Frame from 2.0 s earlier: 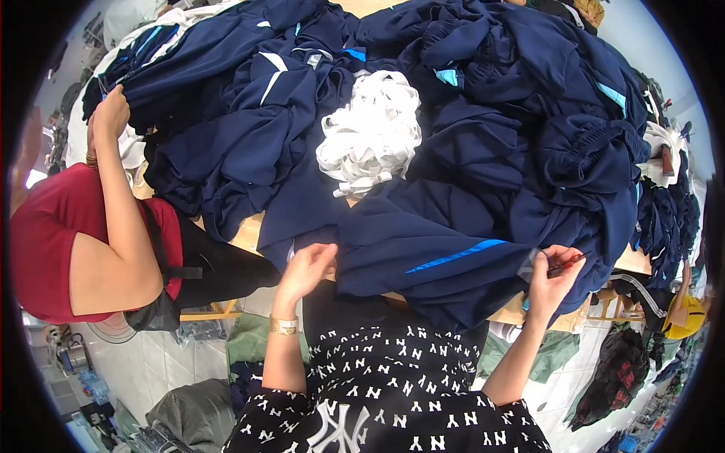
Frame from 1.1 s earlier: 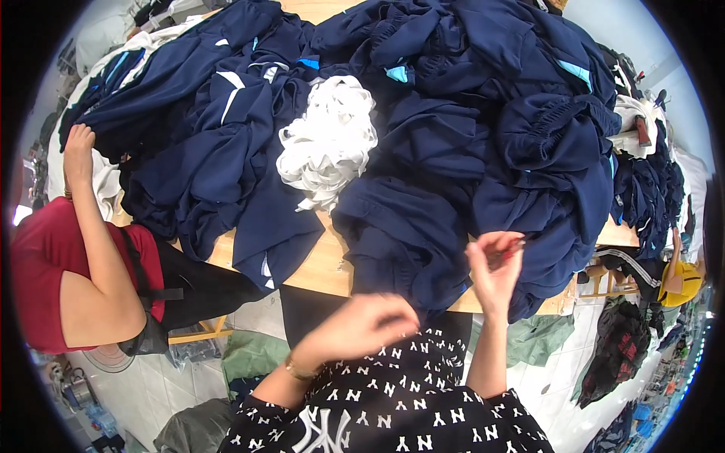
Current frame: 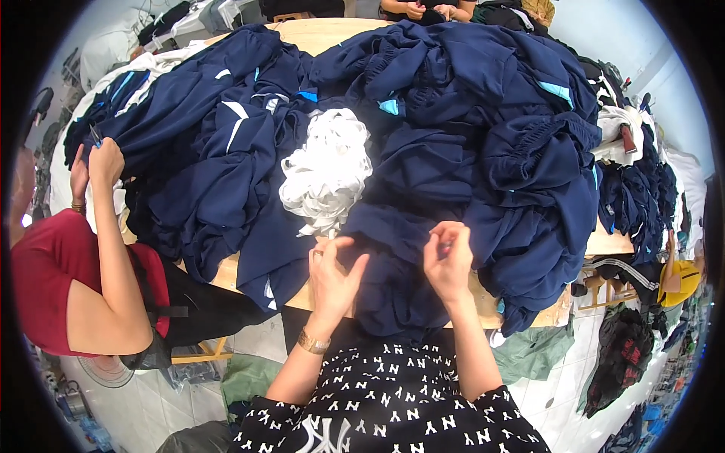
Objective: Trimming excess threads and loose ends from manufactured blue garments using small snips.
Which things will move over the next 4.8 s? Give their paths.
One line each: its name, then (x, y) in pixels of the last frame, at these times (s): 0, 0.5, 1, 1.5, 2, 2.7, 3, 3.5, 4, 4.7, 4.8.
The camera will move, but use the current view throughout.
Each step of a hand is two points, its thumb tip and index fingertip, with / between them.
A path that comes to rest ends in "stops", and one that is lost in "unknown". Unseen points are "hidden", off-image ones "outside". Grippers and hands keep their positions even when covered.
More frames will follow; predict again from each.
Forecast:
red-handled thread snips: (445, 246) (455, 273) (518, 276) (432, 289) (463, 264) (573, 288) (556, 276) (547, 290) (576, 308) (390, 259) (400, 267)
navy pants with blue stripe: (394, 266) (376, 271) (369, 289) (369, 289) (383, 278) (293, 67) (200, 40) (241, 55) stops
navy pants: hidden hidden hidden hidden hidden hidden hidden (459, 180) (402, 212) (352, 259) (349, 258)
left hand: (362, 258)/(347, 244) (294, 255)/(290, 244) (397, 408)/(409, 380) (310, 302)/(296, 306) (360, 324)/(332, 255) (265, 43)/(243, 37) (230, 3)/(190, 28) (500, 164)/(481, 141) (307, 234)/(322, 208) (318, 237)/(320, 219) (305, 227)/(311, 213)
right hand: (430, 239)/(440, 236) (446, 272)/(452, 267) (493, 269)/(507, 272) (411, 292)/(428, 284) (427, 283)/(454, 266) (563, 265)/(571, 270) (535, 263)/(547, 271) (520, 274)/(534, 287) (559, 280)/(566, 294) (368, 269)/(389, 254) (382, 266)/(398, 253)

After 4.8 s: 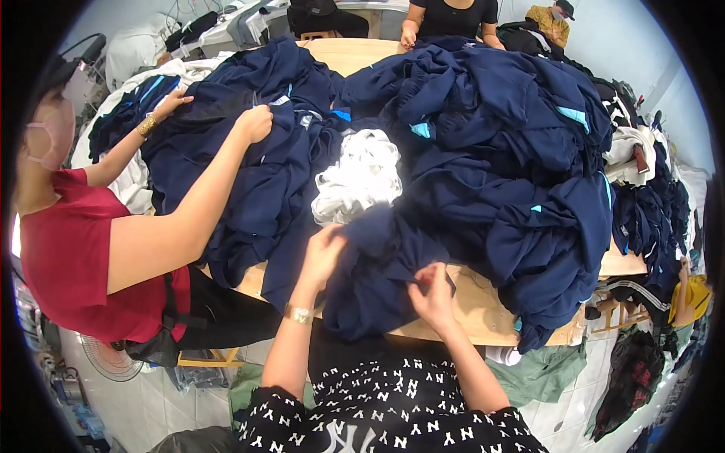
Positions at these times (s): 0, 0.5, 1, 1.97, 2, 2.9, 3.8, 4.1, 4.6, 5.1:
red-handled thread snips: (428, 283) (452, 263) (494, 288) (468, 269) (473, 271) (486, 280) (439, 282) (445, 294) (454, 287) (464, 282)
navy pants: (379, 272) (373, 272) (405, 273) (431, 256) stops
left hand: (341, 239)/(347, 226) (322, 257)/(318, 225) (383, 300)/(368, 286) (395, 275)/(414, 275) (397, 272)/(415, 271) (392, 261)/(409, 261) (403, 271)/(413, 262) (404, 273)/(418, 270) (409, 270)/(421, 269) (417, 278)/(417, 272)
right hand: (411, 282)/(427, 270) (414, 262)/(447, 255) (480, 292)/(490, 280) (426, 282)/(447, 283) (431, 285)/(454, 285) (445, 303)/(466, 298) (427, 289)/(448, 289) (425, 283)/(440, 285) (437, 283)/(435, 281) (439, 286)/(439, 287)

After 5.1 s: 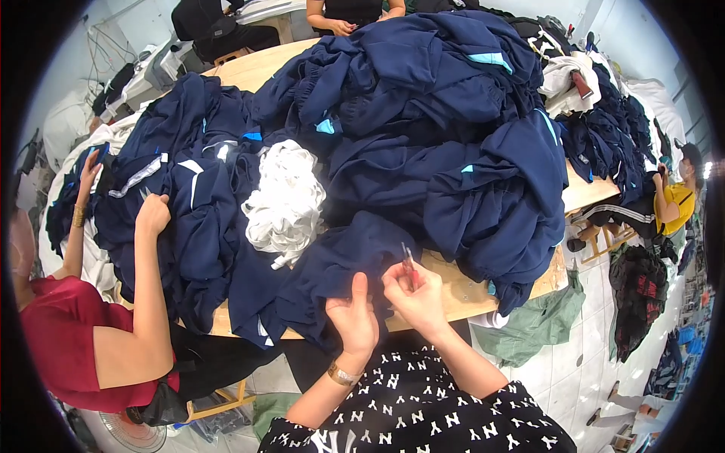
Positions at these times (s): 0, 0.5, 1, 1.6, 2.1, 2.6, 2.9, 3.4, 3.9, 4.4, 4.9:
red-handled thread snips: (410, 267) (407, 268) (398, 279) (397, 282) (402, 283) (395, 289) (394, 289) (399, 285) (392, 287) (397, 282) (398, 280)
left hand: (359, 278)/(358, 272) (359, 281)/(361, 270) (346, 269)/(365, 268) (351, 273)/(366, 271) (350, 273)/(365, 265) (349, 275)/(365, 273) (355, 274)/(364, 276) (347, 272)/(365, 267) (358, 275)/(362, 275) stops
right hand: (385, 279)/(385, 280) (380, 278)/(385, 285) (387, 288)/(400, 283) (384, 291)/(408, 286) (389, 292)/(409, 285) (385, 300)/(404, 289) (385, 301)/(407, 290) (387, 298)/(408, 287) (387, 299)/(407, 289) (388, 294)/(410, 283) (388, 292)/(410, 283)

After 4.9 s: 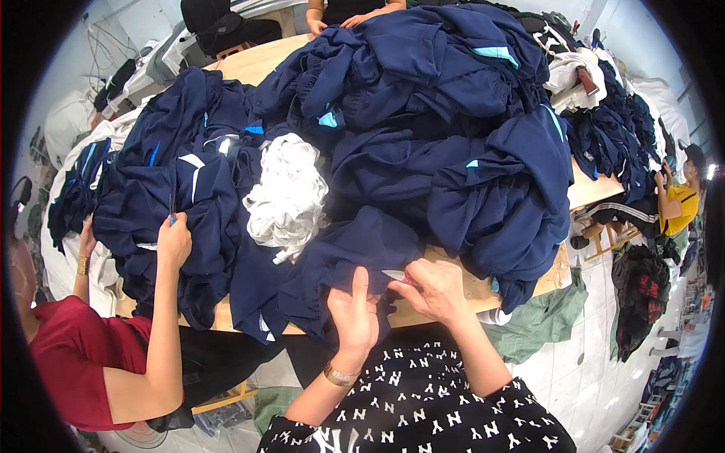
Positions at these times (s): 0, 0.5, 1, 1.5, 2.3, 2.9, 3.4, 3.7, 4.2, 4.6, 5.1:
red-handled thread snips: (401, 276) (401, 273) (404, 272) (423, 266) (403, 275) (421, 261) (402, 305) (404, 346) (382, 334) (393, 271) (389, 276)
left hand: (355, 272)/(365, 264) (353, 270)/(368, 261) (355, 270)/(369, 260) (359, 269)/(372, 257) (353, 261)/(367, 254) (352, 261)/(369, 250) (349, 261)/(369, 267) (345, 256)/(360, 257) (340, 257)/(356, 252) (339, 260)/(356, 255) (346, 264)/(361, 262)
right hand: (390, 288)/(413, 280) (391, 285)/(414, 277) (393, 283)/(416, 277) (393, 273)/(406, 256) (392, 283)/(409, 278) (397, 274)/(415, 265) (383, 294)/(386, 286) (377, 324)/(385, 309) (371, 323)/(366, 311) (382, 283)/(403, 274) (381, 288)/(400, 275)

